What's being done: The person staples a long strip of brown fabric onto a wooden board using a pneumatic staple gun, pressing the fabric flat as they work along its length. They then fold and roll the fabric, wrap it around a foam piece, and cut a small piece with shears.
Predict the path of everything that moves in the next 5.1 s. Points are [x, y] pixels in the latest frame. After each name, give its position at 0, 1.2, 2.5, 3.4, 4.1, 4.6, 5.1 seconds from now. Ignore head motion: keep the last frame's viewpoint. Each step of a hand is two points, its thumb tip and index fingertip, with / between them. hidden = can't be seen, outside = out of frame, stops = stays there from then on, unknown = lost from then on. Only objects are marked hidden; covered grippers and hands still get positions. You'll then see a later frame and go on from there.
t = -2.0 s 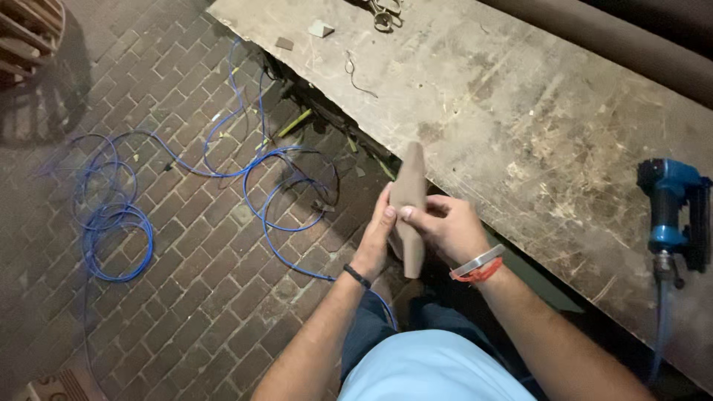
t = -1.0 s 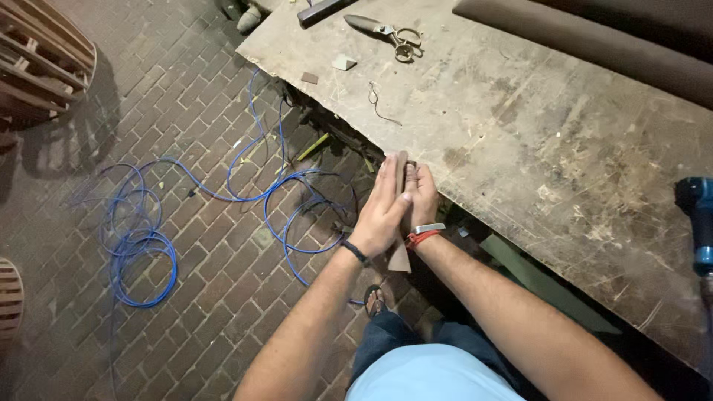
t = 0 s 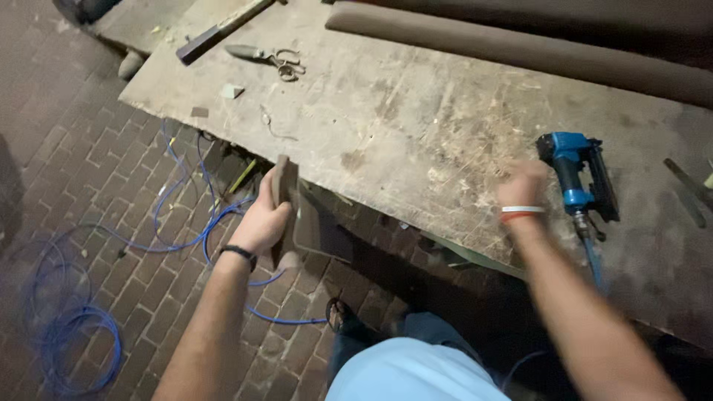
foam-padded board covered in brown fabric: [294, 214] [285, 226] [273, 226] [280, 245] [245, 200] [121, 267] [212, 384]
blue pneumatic staple gun: [576, 175] [326, 192] [447, 179] [454, 187] stops
left hand: [285, 207]/[272, 169] [279, 216]/[254, 180] [268, 221]/[248, 188] [268, 243]/[258, 207] [200, 360]/[147, 322] [158, 364]/[138, 345] [199, 370]/[178, 359]
right hand: [487, 170]/[501, 159] [331, 215]/[321, 201] [436, 199]/[440, 169] [272, 257]/[272, 227] [266, 132]/[271, 144] [150, 349]/[160, 340] [182, 358]/[185, 362]

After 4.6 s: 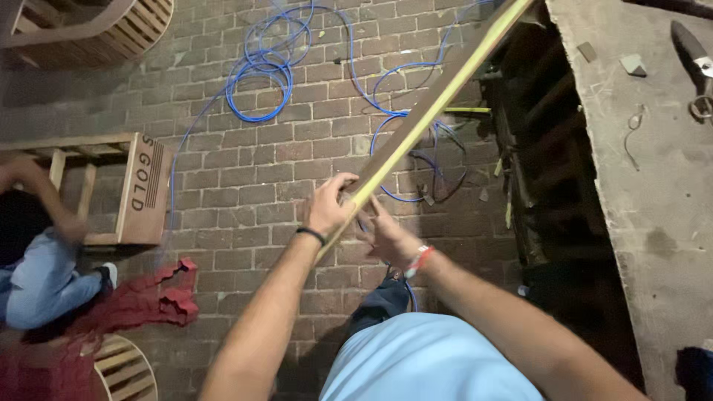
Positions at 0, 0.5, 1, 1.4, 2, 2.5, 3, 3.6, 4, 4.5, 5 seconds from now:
foam-padded board covered in brown fabric: [418, 128] [352, 254] [408, 256] [450, 274] [499, 323] [536, 324] [562, 331] [571, 352] [569, 345] [582, 306] [585, 267]
left hand: [353, 208]/[355, 181] [355, 236]/[345, 208] [310, 268]/[315, 253] [437, 263]/[440, 246] [507, 287]/[512, 269] [535, 298]/[558, 267] [568, 300]/[579, 289] [578, 349]/[562, 329] [542, 337]/[548, 322] [563, 319]/[561, 285] [573, 255]/[589, 251]
right hand: [382, 209]/[367, 195] [361, 220]/[353, 219] [438, 217]/[433, 222] [472, 239]/[452, 234] [504, 296]/[508, 283] [535, 296]/[567, 270] [580, 315]/[587, 286] [599, 369]/[607, 363] [575, 381]/[611, 370] [592, 330]/[612, 325] [629, 254]/[653, 256]

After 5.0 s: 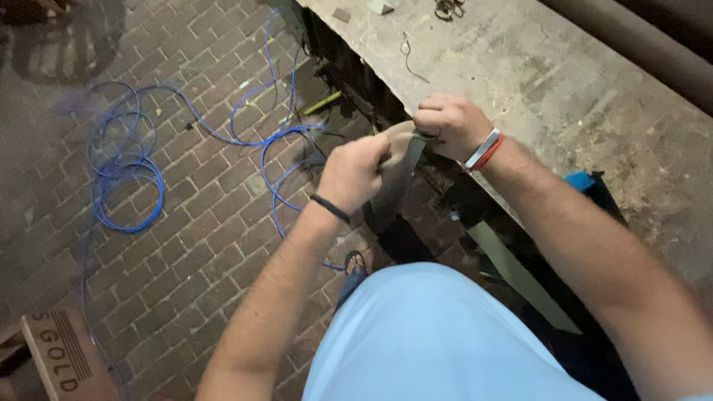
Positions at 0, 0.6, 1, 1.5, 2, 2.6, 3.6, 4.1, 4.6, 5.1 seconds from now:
foam-padded board covered in brown fabric: [398, 167] [408, 166] [413, 185] [397, 171] [374, 203] [383, 192] [357, 194] [360, 195] [356, 183] [329, 197]
blue pneumatic staple gun: [590, 189] [590, 189] [590, 189] [590, 189] [590, 189] [572, 204] [425, 183] [419, 189] [448, 200] [456, 283]
left hand: [380, 163]/[386, 153] [409, 213]/[411, 202] [391, 158]/[406, 141] [402, 155]/[388, 120] [380, 186]/[365, 152] [367, 172]/[356, 137] [347, 177]/[337, 142] [359, 169]/[347, 135] [353, 176]/[351, 144] [313, 209]/[300, 153]
right hand: [423, 136]/[432, 128] [428, 143]/[412, 147] [436, 144]/[424, 154] [404, 141]/[397, 149] [381, 178]/[377, 185] [545, 213]/[574, 192] [407, 204]/[402, 178] [401, 209]/[395, 186] [429, 217]/[433, 202] [435, 289]/[450, 291]

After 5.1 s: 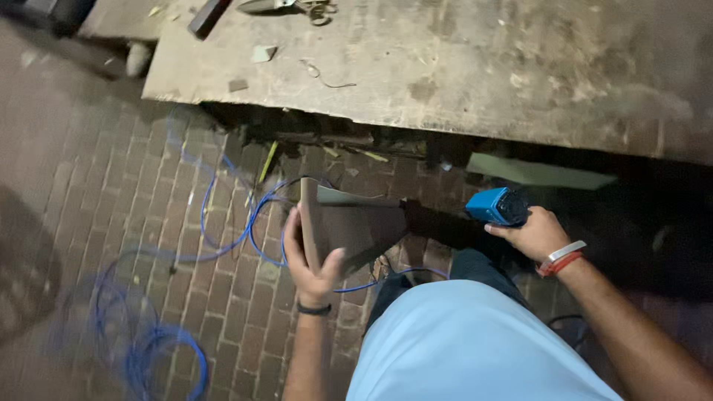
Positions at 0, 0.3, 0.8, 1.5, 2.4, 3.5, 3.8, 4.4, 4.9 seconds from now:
foam-padded board covered in brown fabric: [343, 228] [344, 187] [410, 146] [464, 95] [427, 78] [427, 78] [427, 78] [442, 73] [438, 83]
blue pneumatic staple gun: [504, 212] [504, 256] [557, 286] [689, 254] [523, 99] outside stops
large brass-handled shears: [293, 8] [293, 8] [293, 8] [293, 8] [286, 16] [634, 83] [693, 99] [700, 173] [658, 200]
left hand: [344, 250]/[293, 213] [346, 207]/[335, 201] [396, 168]/[398, 167] [202, 64]/[216, 54] [287, 12]/[256, 32] [640, 82]/[638, 82] [701, 93]/[701, 90] [654, 121]/[645, 107] [643, 121]/[622, 127]
right hand: [489, 231]/[500, 222] [486, 267]/[502, 264] [532, 289]/[545, 305] [650, 270]/[679, 292] [514, 129]/[530, 98] outside outside/[687, 142] [684, 212]/[685, 220] [664, 241]/[649, 251]

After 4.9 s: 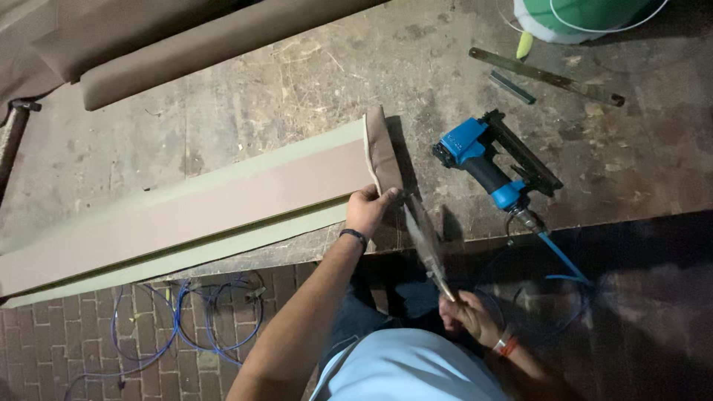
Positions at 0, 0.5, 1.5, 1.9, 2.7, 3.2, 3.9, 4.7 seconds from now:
foam-padded board covered in brown fabric: [200, 214] [201, 213] [196, 240] [195, 253] [265, 266] [292, 266] [170, 250] [218, 226]
large brass-handled shears: [432, 258] [419, 248] [428, 272] [431, 264] [351, 254] [378, 265] [408, 215] [310, 199]
left hand: [396, 190]/[392, 192] [391, 193]/[388, 199] [392, 284]/[392, 278] [363, 217]/[363, 213] [389, 210]/[380, 208] [390, 209]/[380, 206] [369, 192]/[355, 194] [151, 274]/[137, 220]
right hand: [441, 299]/[441, 305] [422, 278]/[425, 294] [447, 298]/[462, 315] [437, 293]/[424, 316] [327, 268]/[318, 278] [361, 295]/[354, 321] [400, 247]/[415, 265] [294, 234]/[311, 249]

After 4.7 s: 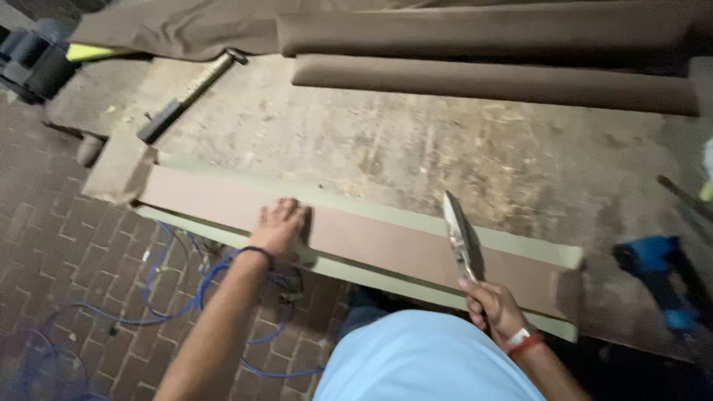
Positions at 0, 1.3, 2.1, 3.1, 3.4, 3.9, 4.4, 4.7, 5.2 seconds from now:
foam-padded board covered in brown fabric: [354, 237] [410, 190] [375, 190] [374, 199] [381, 202] [382, 203] [323, 181] [324, 178] [334, 186]
large brass-handled shears: [461, 251] [311, 209] [305, 206] [260, 228] [246, 223] [252, 224] [336, 244] [321, 221] [303, 212]
left hand: [295, 259]/[305, 206] [238, 188]/[245, 161] [261, 188]/[263, 185] [247, 200]/[233, 193] [247, 200]/[231, 195] [242, 201]/[228, 197] [258, 239]/[245, 229] [255, 234]/[248, 238] [252, 235]/[247, 238]
right hand: [464, 282]/[477, 302] [326, 236]/[341, 220] [319, 219]/[332, 209] [275, 244]/[276, 265] [256, 237]/[255, 258] [252, 248]/[263, 262] [358, 255]/[374, 262] [342, 223]/[359, 231] [319, 218]/[337, 218]

